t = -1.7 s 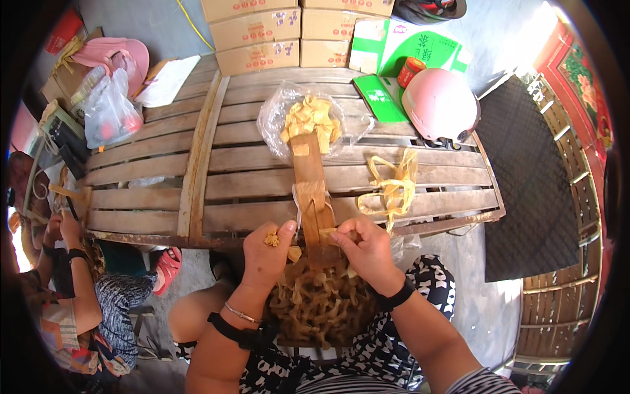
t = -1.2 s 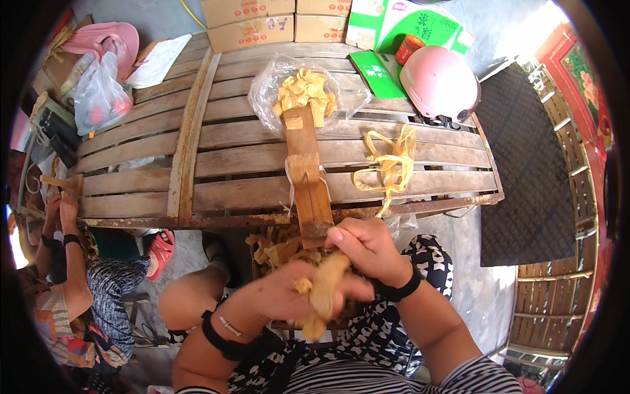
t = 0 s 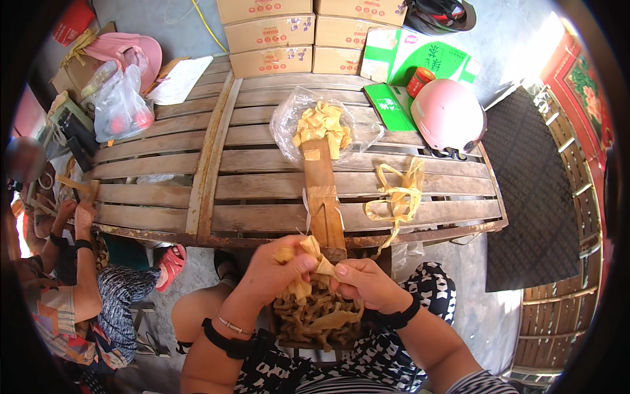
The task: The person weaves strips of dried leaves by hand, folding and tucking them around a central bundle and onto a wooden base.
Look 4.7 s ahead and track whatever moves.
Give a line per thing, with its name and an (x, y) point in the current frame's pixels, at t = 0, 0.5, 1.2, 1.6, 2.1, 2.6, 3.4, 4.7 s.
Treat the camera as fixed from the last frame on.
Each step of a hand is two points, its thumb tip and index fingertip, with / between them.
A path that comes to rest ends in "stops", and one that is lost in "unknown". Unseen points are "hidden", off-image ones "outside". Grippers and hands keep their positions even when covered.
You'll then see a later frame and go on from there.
pale yellow dried strip bundle: (310, 264) (316, 244) (338, 301) (333, 275) (326, 276) (303, 283) (325, 282) (343, 326)
left hand: (312, 258)/(314, 251) (317, 240)/(317, 236) (346, 297)/(348, 301) (335, 286)/(345, 265) (326, 277)/(333, 261) (306, 262)/(310, 259) (338, 266)/(342, 256) (363, 340)/(373, 337)
right hand: (343, 269)/(334, 292) (345, 244)/(348, 247) (346, 276)/(342, 272) (333, 275)/(333, 287) (341, 275)/(338, 273) (344, 280)/(344, 314) (389, 242)/(376, 264) (350, 282)/(357, 287)

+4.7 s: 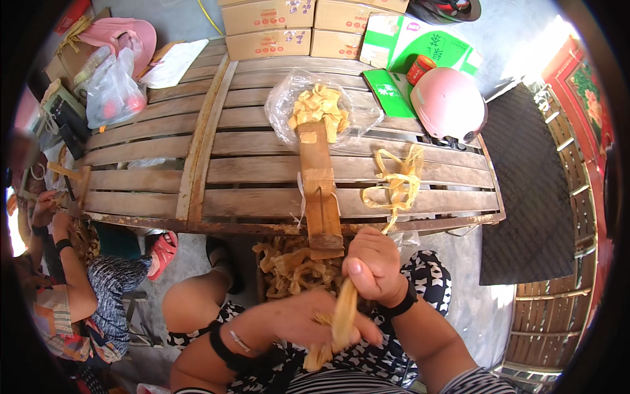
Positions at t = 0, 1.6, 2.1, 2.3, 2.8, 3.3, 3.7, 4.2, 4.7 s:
pale yellow dried strip bundle: (341, 317) (319, 272) (305, 277) (288, 274) (295, 250) (305, 231) (330, 283) (339, 288) hidden
left hand: (361, 333)/(371, 330) (312, 278)/(322, 266) (318, 269)/(321, 271) (288, 252)/(296, 255) (307, 239)/(309, 234) (308, 222)/(307, 218) (342, 292)/(339, 279) (331, 297)/(336, 283) (326, 282)/(328, 268)
right hand: (348, 271)/(355, 277) (329, 274)/(326, 273) (331, 268)/(325, 279) (349, 273)/(338, 287) (345, 248)/(345, 249) (339, 221)/(343, 219) (358, 245)/(363, 260) (358, 263)/(362, 262) (369, 263)/(368, 256)

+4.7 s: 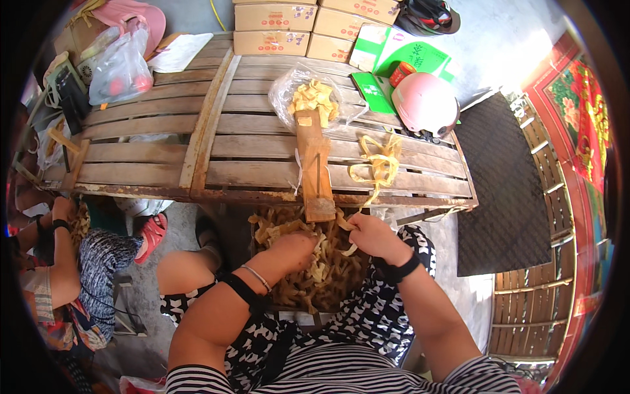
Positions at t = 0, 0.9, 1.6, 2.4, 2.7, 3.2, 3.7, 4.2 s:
long pale yellow dried strip bundle: (346, 229) (460, 245) (326, 250) (325, 210) (319, 224) (311, 223) (311, 216) (321, 247)
left hand: (314, 258)/(314, 245) (336, 224)/(343, 210) (332, 222)/(342, 211) (271, 196)/(276, 186) (300, 213)/(305, 203) (299, 223)/(298, 217) (287, 186)/(293, 183) (327, 235)/(330, 248)
right hand: (355, 235)/(352, 231) (578, 288)/(574, 246) (346, 243)/(343, 213) (373, 223)/(371, 233) (336, 235)/(337, 196) (322, 230)/(313, 230) (339, 219)/(335, 214) (334, 241)/(329, 237)

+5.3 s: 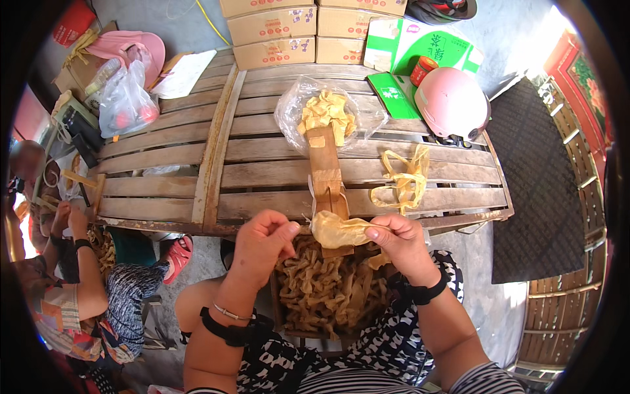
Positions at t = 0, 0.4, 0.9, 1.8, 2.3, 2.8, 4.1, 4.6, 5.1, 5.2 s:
long pale yellow dried strip bundle: (341, 231) (342, 271) (361, 292) (326, 256) (340, 282) (315, 254) (327, 276) (326, 256) (318, 269) (315, 260)
left hand: (292, 223)/(293, 225) (357, 286)/(353, 250) (371, 291)/(379, 306) (334, 258)/(333, 242) (329, 267)/(332, 262) (330, 259)/(331, 244) (352, 288)/(364, 274) (333, 258)/(333, 245) (318, 254)/(319, 253) (305, 242)/(310, 241)
right hand: (368, 238)/(366, 237) (346, 275)/(346, 270) (354, 270)/(359, 269) (345, 254)/(335, 250) (341, 265)/(337, 277) (343, 255)/(341, 281) (345, 252)/(337, 261) (344, 252)/(334, 253) (347, 258)/(340, 285) (353, 257)/(341, 288)

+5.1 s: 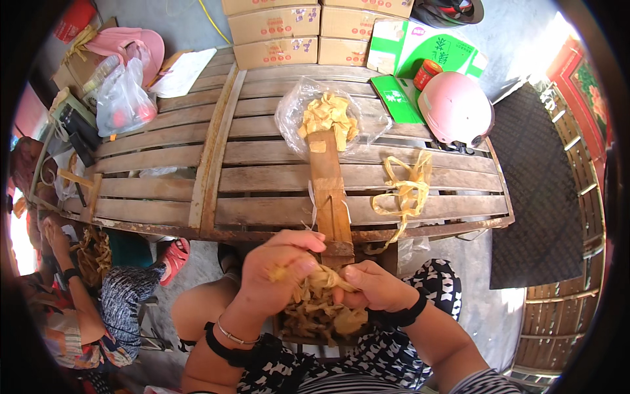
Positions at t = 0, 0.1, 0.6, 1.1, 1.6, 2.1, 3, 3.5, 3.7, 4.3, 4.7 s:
long pale yellow dried strip bundle: (319, 279) (315, 270) (318, 255) (319, 246) (342, 303) (328, 276) (313, 265) (320, 235) (312, 233) (336, 306) (328, 285)
left hand: (319, 263)/(320, 262) (306, 253)/(311, 251) (323, 253)/(320, 249) (314, 235)/(312, 232) (362, 318)/(368, 315) (342, 277)/(341, 262) (330, 262)/(328, 258) (321, 229)/(319, 228) (312, 229)/(306, 235) (356, 322)/(362, 315) (346, 291)/(347, 268)
right hand: (348, 268)/(340, 294) (354, 267)/(342, 297) (353, 253)/(354, 259) (360, 240)/(359, 232) (354, 268)/(346, 267) (342, 267)/(335, 272) (344, 266)/(339, 286) (350, 234)/(354, 232) (355, 229)/(361, 226) (352, 267)/(348, 269) (336, 283)/(329, 288)

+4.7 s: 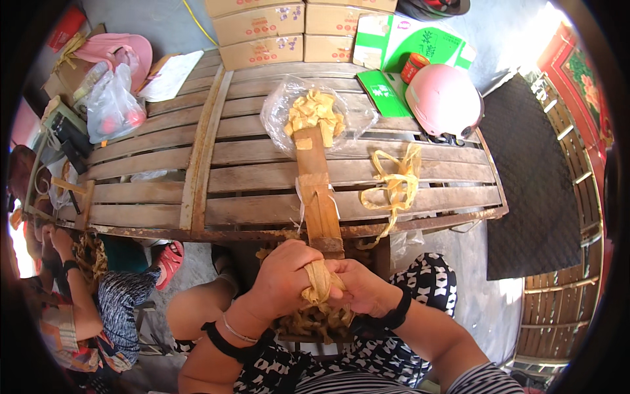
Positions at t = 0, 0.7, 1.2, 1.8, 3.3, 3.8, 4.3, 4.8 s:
long pale yellow dried strip bundle: (319, 282) (311, 274) (301, 261) (300, 231) (312, 278) (302, 268) (297, 232) (337, 319)
left hand: (337, 287)/(337, 264) (310, 263)/(315, 264) (320, 260)/(317, 253) (301, 225)/(298, 228) (320, 272)/(324, 267) (320, 262)/(320, 256) (304, 228)/(304, 227) (348, 306)/(353, 306)
right hand: (327, 279)/(320, 285) (335, 270)/(335, 289) (325, 274)/(325, 279) (344, 224)/(354, 222) (329, 272)/(333, 277) (332, 262)/(333, 290) (343, 226)/(351, 227) (332, 286)/(338, 285)

